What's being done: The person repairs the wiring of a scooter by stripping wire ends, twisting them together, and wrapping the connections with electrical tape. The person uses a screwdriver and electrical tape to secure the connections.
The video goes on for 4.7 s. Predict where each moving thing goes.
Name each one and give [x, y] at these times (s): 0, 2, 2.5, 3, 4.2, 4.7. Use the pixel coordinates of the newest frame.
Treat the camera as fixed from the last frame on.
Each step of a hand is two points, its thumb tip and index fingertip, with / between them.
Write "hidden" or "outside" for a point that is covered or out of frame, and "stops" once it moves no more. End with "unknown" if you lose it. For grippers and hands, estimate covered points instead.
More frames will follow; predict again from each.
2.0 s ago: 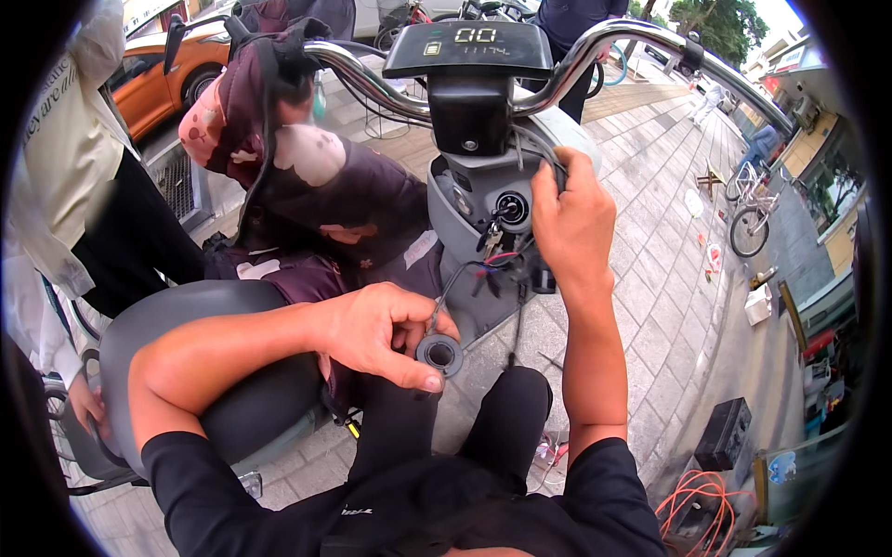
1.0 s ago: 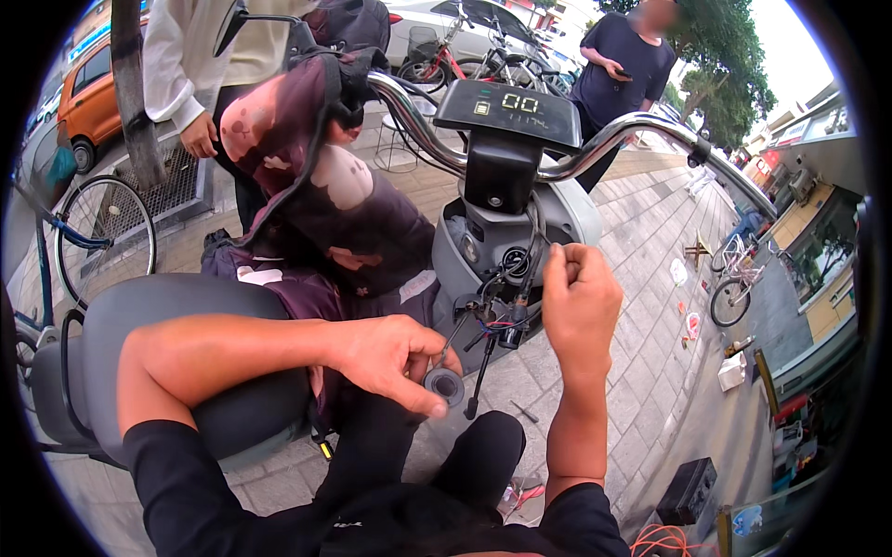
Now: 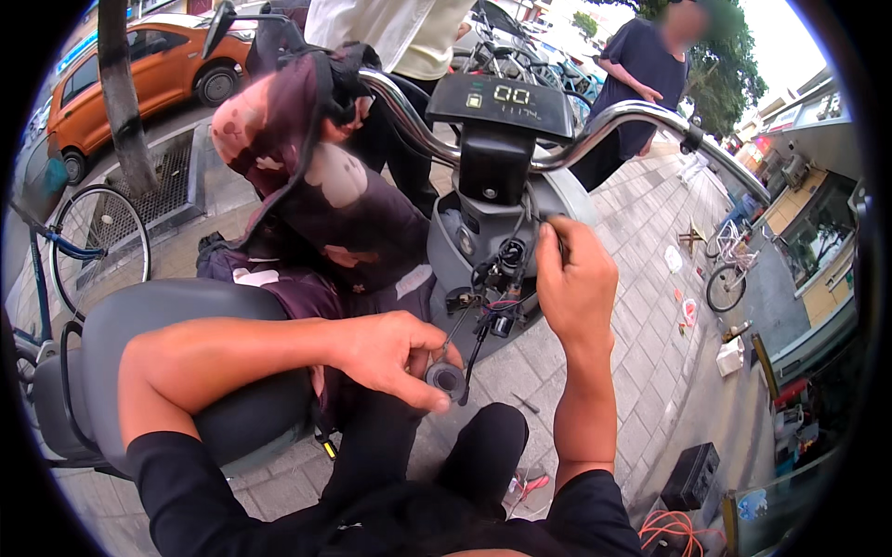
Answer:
left hand: [443, 409]/[449, 366] [443, 404]/[443, 370] [462, 359]/[464, 341] [461, 363]/[470, 353] [470, 350]/[461, 345] [471, 348]/[462, 346]
right hand: [552, 229]/[552, 221] [541, 224]/[548, 227] [527, 369]/[523, 366] [466, 413]/[419, 407] [435, 389]/[427, 381] [433, 389]/[424, 378]

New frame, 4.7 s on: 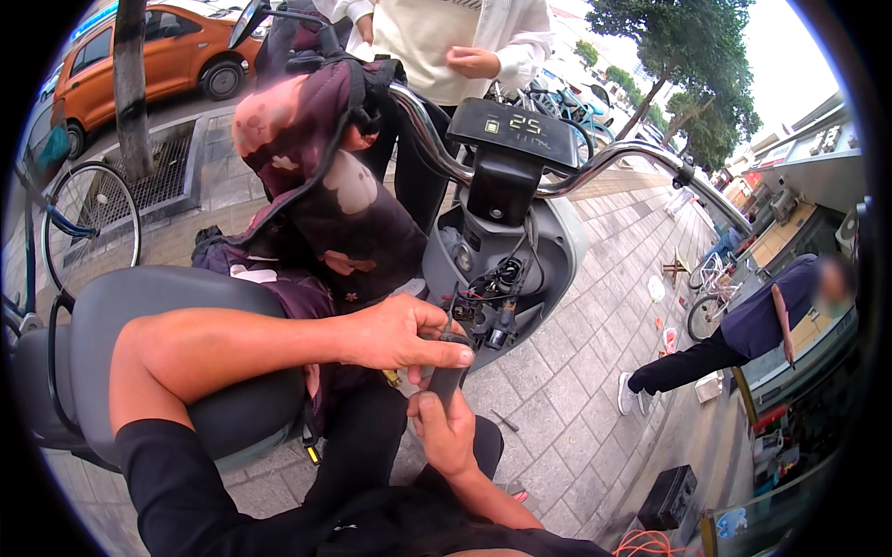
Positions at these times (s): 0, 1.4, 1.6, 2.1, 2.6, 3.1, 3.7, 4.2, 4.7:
black throttle grip: [446, 379] [445, 378] [444, 379] [439, 383] [443, 396] [443, 401] [444, 384] stops
left hand: [470, 356]/[458, 355] [468, 357]/[458, 354] [468, 359]/[458, 355] [468, 367]/[457, 362] [456, 369]/[466, 359] [455, 374]/[457, 371] [467, 364]/[427, 364] [468, 363]/[410, 357] [466, 363]/[412, 358]
right hand: [427, 395]/[418, 384] [425, 396]/[419, 386] [425, 396]/[419, 385] [417, 405]/[409, 390] [454, 418]/[407, 404] [447, 425]/[405, 421] [421, 397]/[413, 397] stops

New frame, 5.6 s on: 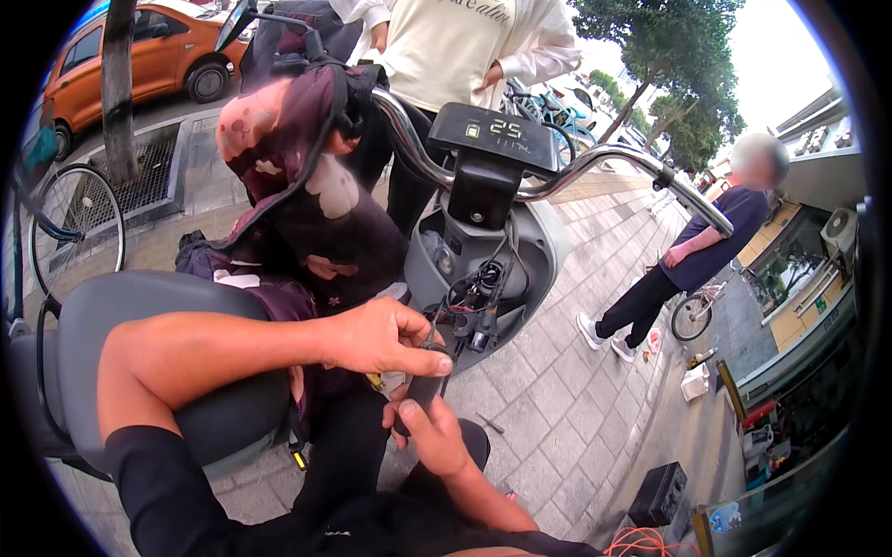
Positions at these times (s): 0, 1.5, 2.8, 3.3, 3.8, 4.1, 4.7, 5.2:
left hand: [447, 366]/[401, 364] [432, 393]/[428, 371] [430, 401]/[401, 382] [433, 401]/[432, 379] [431, 367]/[432, 355] [441, 356]/[448, 355] [454, 367]/[439, 368] [458, 366]/[412, 369]
right hand: [407, 405]/[395, 400] [514, 262]/[527, 254] [515, 249]/[521, 252] [520, 243]/[525, 245] [543, 340]/[543, 333] [453, 426]/[419, 425] [420, 408]/[402, 406] [411, 403]/[402, 410]

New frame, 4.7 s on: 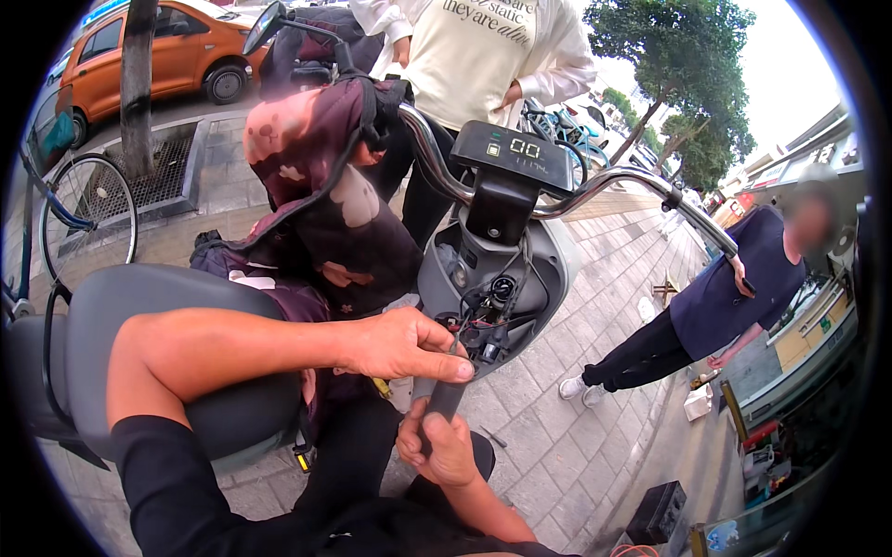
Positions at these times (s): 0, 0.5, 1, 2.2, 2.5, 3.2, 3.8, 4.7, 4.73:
black throttle grip: [445, 398] [443, 396] [443, 396] [441, 397] [440, 397] [436, 397] [393, 353] [386, 358] [387, 359]
left hand: [467, 374]/[451, 376] [470, 373]/[425, 376] [460, 377]/[435, 375] [464, 377]/[429, 376] [461, 377]/[435, 373] [466, 372]/[449, 372] [451, 305]/[441, 319] [452, 329]/[441, 328] [452, 331]/[442, 329]
right hand: [431, 414]/[412, 412] [421, 408]/[412, 415] [420, 409]/[411, 416] [416, 410]/[408, 417] [416, 409]/[408, 417] [410, 416]/[398, 413] [520, 331]/[503, 337] [514, 305]/[530, 284] [512, 303]/[531, 281]

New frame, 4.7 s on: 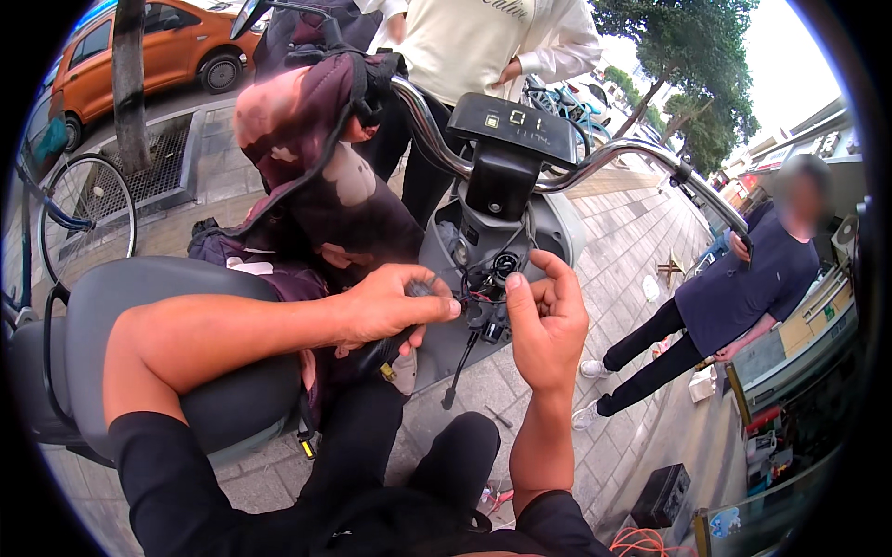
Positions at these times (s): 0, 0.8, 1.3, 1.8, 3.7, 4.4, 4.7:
black throttle grip: [386, 343] [384, 339] [406, 342] [448, 360] [438, 355] stops
left hand: [453, 312]/[442, 310] [450, 306]/[443, 305] [468, 295]/[454, 312] [455, 288]/[482, 309] [462, 323]/[436, 334] stops
right hand: [514, 282]/[535, 259] [436, 242]/[445, 238] [414, 360]/[402, 348] [476, 363]/[426, 368] [417, 368]/[412, 371] stops

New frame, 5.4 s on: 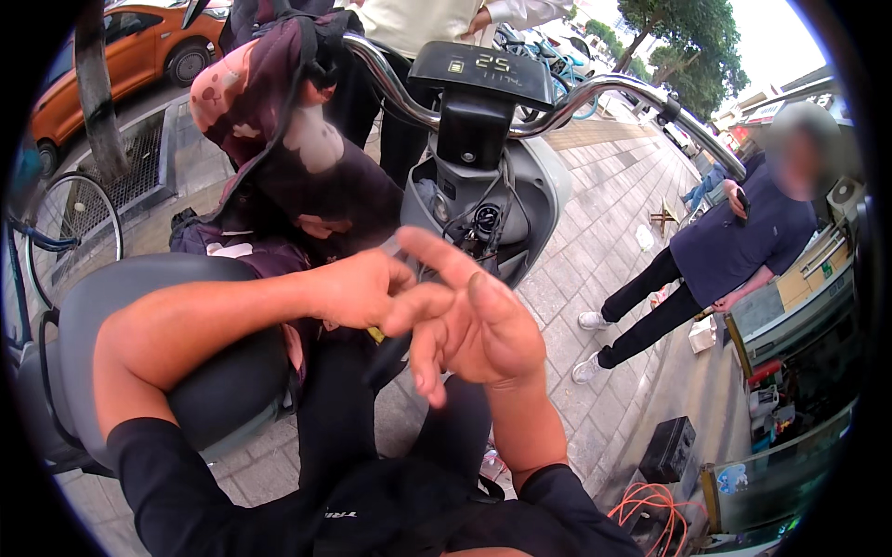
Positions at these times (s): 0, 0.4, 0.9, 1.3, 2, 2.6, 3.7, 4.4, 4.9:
black throttle grip: [389, 356] [369, 369] [364, 365] [359, 371] stops
black scooter wire bundle: [482, 230] [482, 230] [478, 234] [476, 234] [479, 234] [475, 233] [477, 248] [478, 244] [485, 236]
left hand: [427, 319]/[401, 314] [421, 352]/[381, 341] [413, 363]/[391, 345] [414, 368]/[388, 346] [413, 373]/[390, 349] [412, 379]/[384, 351] [405, 383]/[368, 354] [403, 380]/[374, 359] [410, 377]/[379, 354]
right hand: [496, 266]/[422, 228] [522, 230]/[537, 211] [510, 196]/[519, 190] [516, 198]/[525, 197] [517, 196]/[525, 201] [508, 185]/[516, 192] [516, 188]/[523, 197] [510, 180]/[516, 185] [520, 188]/[523, 191]

